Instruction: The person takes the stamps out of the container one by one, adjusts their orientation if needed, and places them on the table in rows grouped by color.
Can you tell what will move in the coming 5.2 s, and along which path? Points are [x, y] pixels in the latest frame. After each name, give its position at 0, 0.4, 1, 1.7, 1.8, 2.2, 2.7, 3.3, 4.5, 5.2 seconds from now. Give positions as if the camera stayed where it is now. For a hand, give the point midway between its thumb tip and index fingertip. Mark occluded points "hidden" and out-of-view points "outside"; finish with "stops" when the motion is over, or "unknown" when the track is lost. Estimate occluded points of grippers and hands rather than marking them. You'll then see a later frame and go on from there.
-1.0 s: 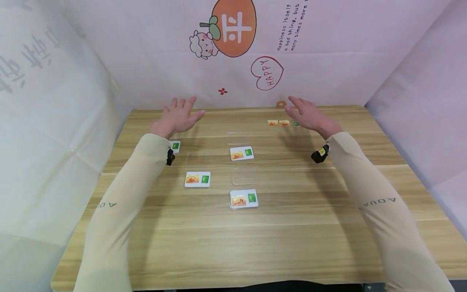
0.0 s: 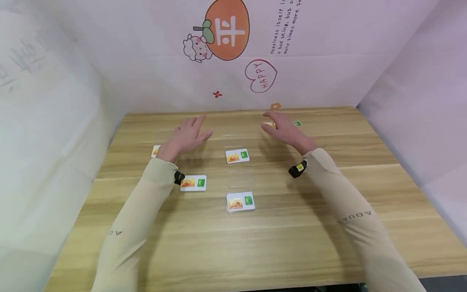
left hand: [214, 123] [222, 132] unknown
right hand: [268, 119] [259, 126] [252, 133] [246, 142] [246, 144] [244, 148] [241, 153] stops

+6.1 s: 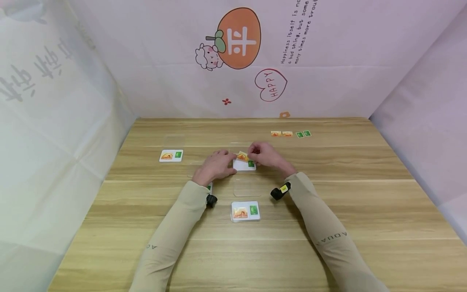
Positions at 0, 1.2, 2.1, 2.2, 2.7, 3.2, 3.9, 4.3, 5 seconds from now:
orange stamp: [242, 156] [249, 149] [256, 145] [256, 144] [257, 143] [259, 141] [259, 140] [260, 138] [263, 136]
right hand: [253, 155] [259, 148] [266, 143] [266, 143] [266, 141] [268, 139] [268, 137] [269, 136] [271, 132]

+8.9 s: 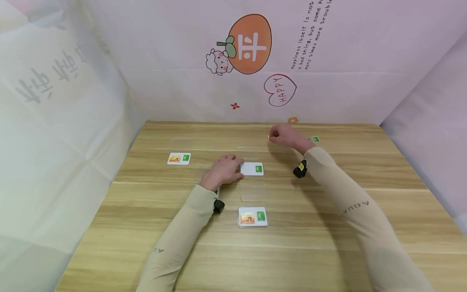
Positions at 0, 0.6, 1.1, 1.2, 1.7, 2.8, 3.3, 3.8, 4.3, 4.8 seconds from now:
right hand: [275, 139] [272, 147] [271, 151] [270, 152] [268, 154] [265, 161] [265, 165] stops

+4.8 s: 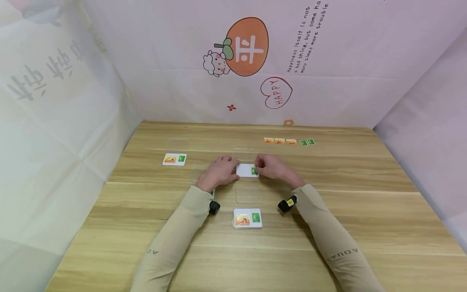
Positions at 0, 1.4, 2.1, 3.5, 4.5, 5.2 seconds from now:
green stamp: [255, 170] [257, 168] [262, 164] [279, 159] [292, 153] [300, 150]
right hand: [260, 169] [262, 165] [268, 161] [286, 156] [299, 150] [305, 148]

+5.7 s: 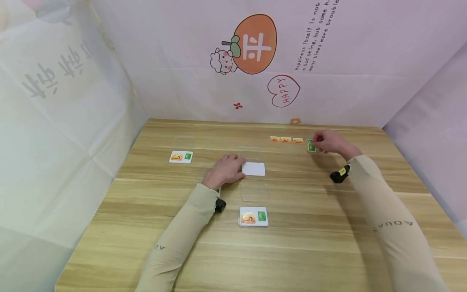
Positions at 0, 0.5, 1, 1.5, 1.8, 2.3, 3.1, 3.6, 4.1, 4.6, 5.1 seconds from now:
green stamp: [312, 148] [317, 146] [320, 146] [324, 143] stops
right hand: [318, 145] [323, 143] [327, 143] [331, 140] [332, 141] stops

